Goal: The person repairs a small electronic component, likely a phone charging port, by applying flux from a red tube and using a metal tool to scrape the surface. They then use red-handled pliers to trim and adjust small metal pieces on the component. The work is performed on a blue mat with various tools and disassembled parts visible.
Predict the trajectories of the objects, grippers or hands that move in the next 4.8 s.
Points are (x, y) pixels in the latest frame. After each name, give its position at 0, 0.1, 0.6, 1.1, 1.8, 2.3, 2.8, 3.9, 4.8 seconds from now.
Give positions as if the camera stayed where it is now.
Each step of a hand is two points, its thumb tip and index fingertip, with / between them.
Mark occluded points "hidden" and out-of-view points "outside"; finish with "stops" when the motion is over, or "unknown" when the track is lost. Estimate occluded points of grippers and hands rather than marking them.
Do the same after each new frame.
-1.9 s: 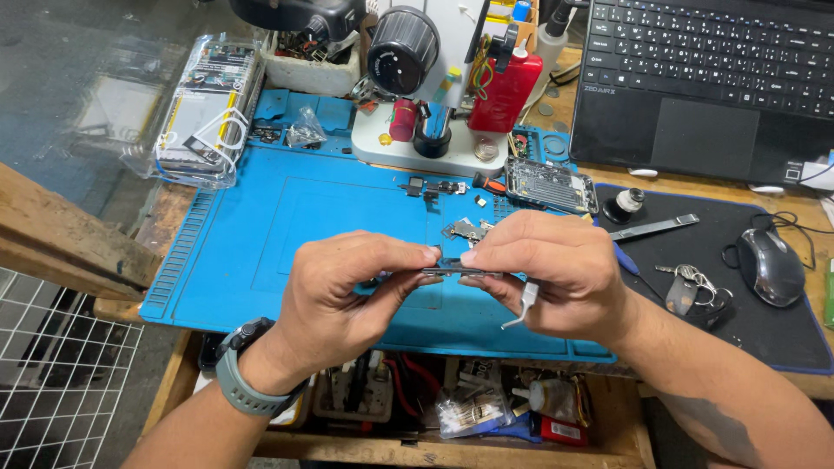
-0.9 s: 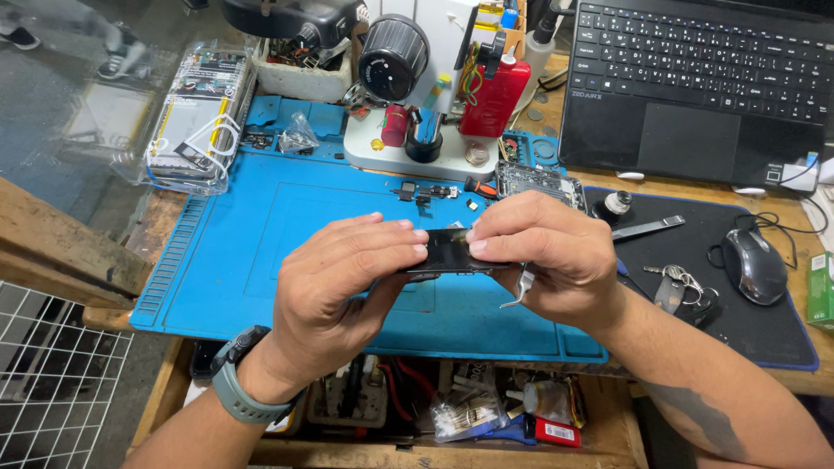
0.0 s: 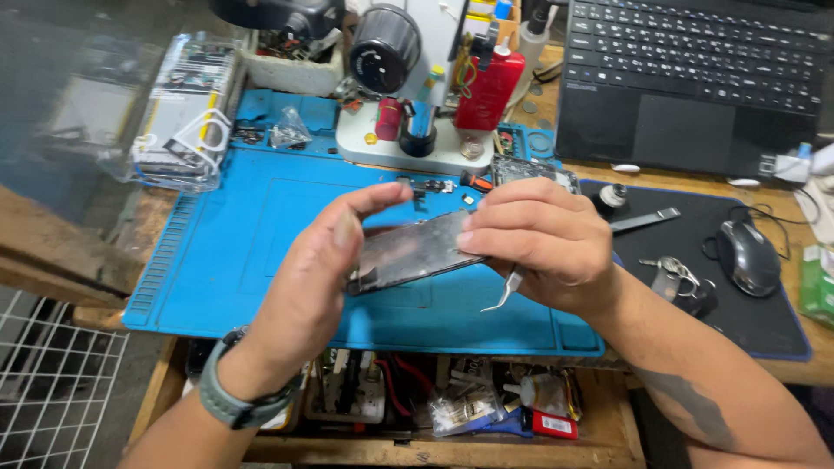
phone screen assembly: (424, 250) (416, 249) (426, 258) (417, 273) (410, 271) (409, 275) (413, 276) (408, 275) (209, 242)
curved metal tweezers: (515, 280) (510, 276) (513, 275) (497, 292) (494, 296) (489, 311) (492, 310) (505, 284) (557, 169)
left hand: (359, 219)/(394, 199) (419, 304)/(393, 216) (408, 279)/(411, 258) (411, 282)/(413, 267) (409, 282)/(412, 270) (415, 287)/(415, 273) (405, 281)/(408, 277) (402, 277)/(409, 277) (216, 269)/(203, 259)
right hand: (464, 248)/(464, 234) (464, 251)/(461, 235) (449, 275)/(462, 238) (440, 281)/(447, 257) (438, 278)/(439, 256) (444, 277)/(442, 272) (445, 279)/(451, 271) (441, 284)/(443, 271) (514, 210)/(518, 145)

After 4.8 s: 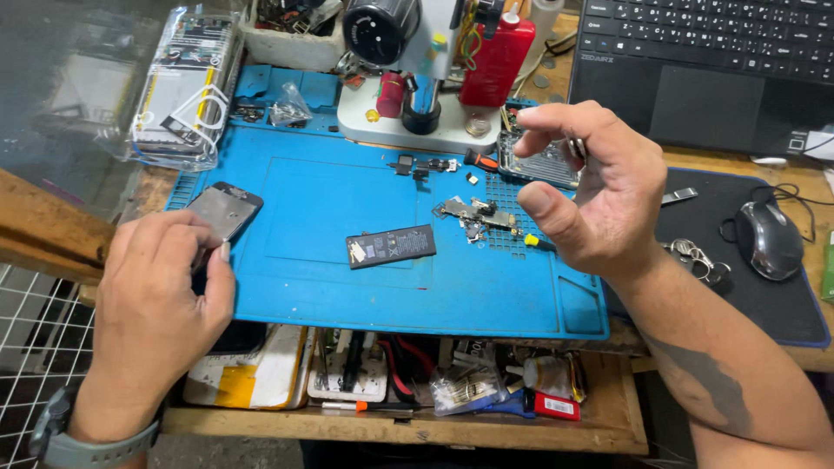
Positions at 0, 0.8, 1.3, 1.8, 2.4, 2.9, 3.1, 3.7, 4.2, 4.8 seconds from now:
phone screen assembly: (211, 227) (193, 238) stops
curved metal tweezers: (576, 149) (454, 232) (440, 242) (549, 244) (526, 303) (527, 300) (510, 322) (512, 278) (508, 277) (615, 199)
black phone battery: (391, 246) (391, 249) (393, 254) (460, 229) (452, 259) (457, 279) (442, 292) (431, 281) (432, 291) (198, 210)
left hand: (222, 254)/(208, 243) (373, 274)/(359, 237) (376, 271)/(366, 244) (433, 285)/(427, 194) (411, 281)/(418, 250) (413, 290)/(419, 278) (421, 296)/(427, 277) (430, 271)/(433, 245) (426, 273)/(437, 246) (210, 197)/(205, 183)
right hand: (526, 193)/(533, 122) (438, 262)/(433, 222) (431, 261)/(432, 243) (504, 240)/(494, 239) (494, 273)/(494, 257) (469, 295)/(484, 248) (454, 308)/(459, 275) (464, 270)/(461, 243) (462, 271)/(457, 247) (555, 180)/(578, 149)

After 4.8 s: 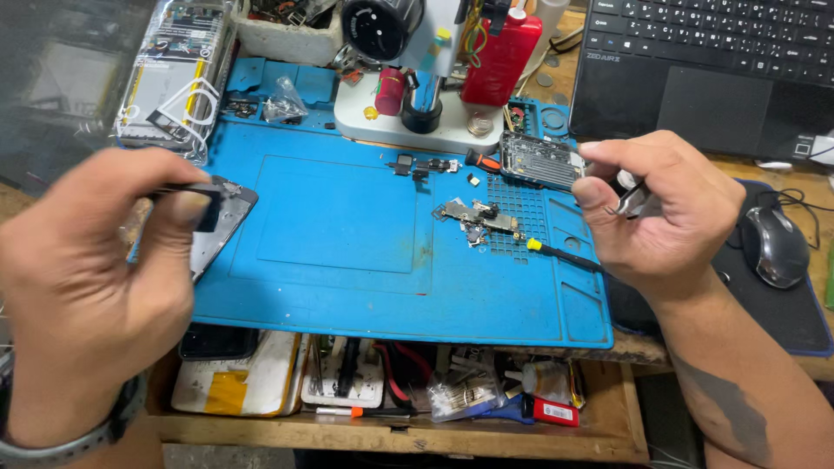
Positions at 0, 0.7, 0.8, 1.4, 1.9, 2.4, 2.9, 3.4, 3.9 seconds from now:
curved metal tweezers: (631, 199) (619, 244) (610, 239) (572, 184) (531, 219) (530, 211) (555, 192) (535, 205) (534, 212)
black phone battery: (186, 205) (245, 203) (248, 214) (205, 230) stops
narrow phone logic board: (474, 216) (474, 216) (474, 216) (474, 216) (482, 217) (477, 219) (471, 193) (465, 208) (470, 208)
left hand: (199, 190)/(194, 174) (246, 212)/(240, 203) (251, 217)/(247, 205) (409, 259)/(402, 201) (460, 231)/(458, 201) (453, 228)/(445, 210) (446, 212)/(437, 193) (449, 203)/(434, 205) (459, 234)/(458, 188)
right hand: (568, 178)/(592, 146) (547, 209)/(573, 179) (540, 212)/(569, 176) (542, 207)/(547, 170) (506, 241)/(523, 220) (507, 238)/(521, 213) (505, 222)/(519, 189) (516, 218)/(509, 191) (495, 229)/(504, 198)

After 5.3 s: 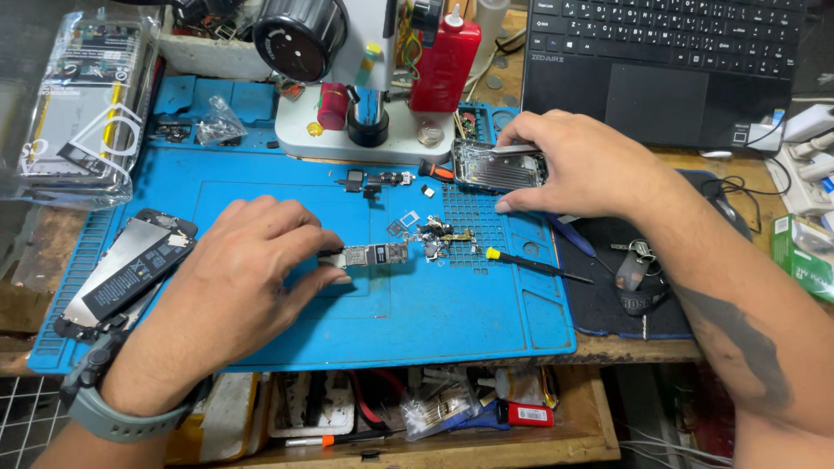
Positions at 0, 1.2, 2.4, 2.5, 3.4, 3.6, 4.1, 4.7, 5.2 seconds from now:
curved metal tweezers: (520, 149) (520, 158) (553, 186) (548, 188) (483, 298) (498, 319) (509, 327) stops
narrow phone logic board: (365, 255) (358, 239) (365, 253) (368, 253) (391, 292) (404, 304) (420, 312) (427, 316) (427, 315)
metal phone housing: (500, 168) (503, 168) (537, 196) (531, 196) (524, 206) stops
left hand: (340, 280)/(331, 252) (337, 267)/(322, 244) (347, 278)/(330, 254) (349, 279)/(333, 255) (356, 315)/(346, 285) (367, 329)/(344, 312) (386, 336)/(369, 318) stops
right hand: (503, 211)/(505, 148) (498, 206)/(502, 154) (528, 232)/(540, 183) (522, 233)/(532, 185) (435, 309)/(440, 262) (446, 320)/(453, 274) (455, 315)/(469, 288) (464, 317)/(472, 299) (468, 311)/(472, 296)

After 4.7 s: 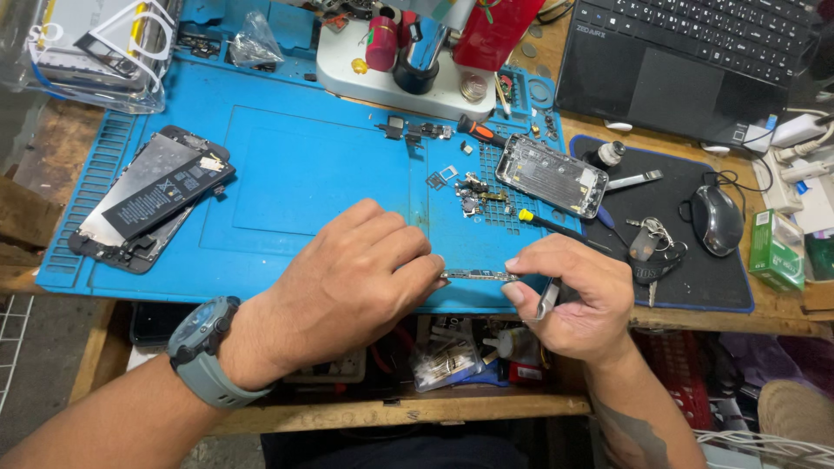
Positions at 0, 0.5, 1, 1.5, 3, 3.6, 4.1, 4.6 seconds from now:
curved metal tweezers: (550, 296) (549, 292) (550, 288) (556, 288) (549, 355) (625, 280) (679, 226) (679, 226)
narrow phone logic board: (476, 275) (477, 274) (480, 274) (478, 273) (481, 260) (442, 241) (451, 271) (445, 263)
left hand: (438, 289)/(420, 277) (440, 289)/(425, 275) (437, 280)/(428, 272) (418, 289)/(407, 288) (458, 295)/(439, 236) (446, 270)/(470, 242) (419, 279)/(431, 270) (425, 287)/(426, 256)
right hand: (505, 279)/(517, 262) (511, 274)/(517, 259) (513, 277)/(520, 254) (517, 281)/(524, 251) (495, 305)/(526, 303) (704, 227)/(696, 207) (669, 195)/(688, 162) (498, 40)/outside

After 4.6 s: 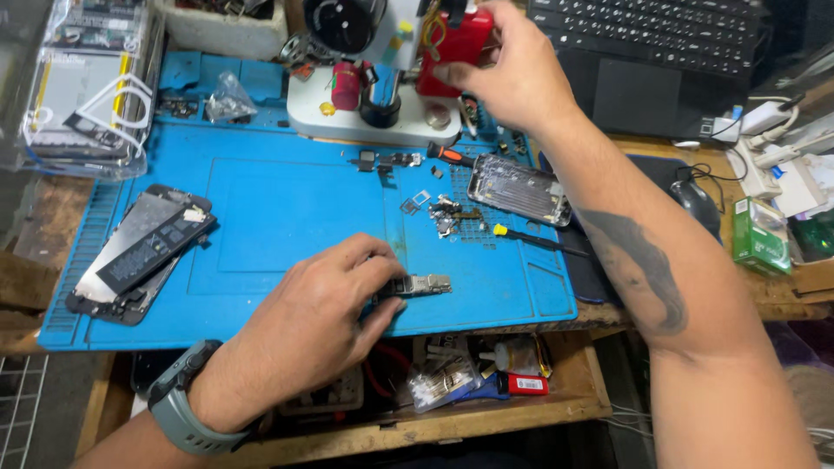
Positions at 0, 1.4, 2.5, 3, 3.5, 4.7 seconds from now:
narrow phone logic board: (414, 285) (428, 306) (426, 306) (431, 301) (430, 302) (431, 290)
red lighter fluid can: (455, 53) (538, 269) (545, 276) (556, 272) (547, 274) (438, 58)
left hand: (398, 309)/(396, 280) (412, 324)/(406, 299) (410, 325)/(403, 301) (413, 323)/(407, 295) (415, 322)/(407, 297) (413, 311)/(412, 285)
right hand: (448, 76)/(466, 22) (528, 289)/(507, 282) (533, 296)/(502, 294) (541, 293)/(512, 290) (535, 292)/(506, 293) (439, 77)/(442, 32)

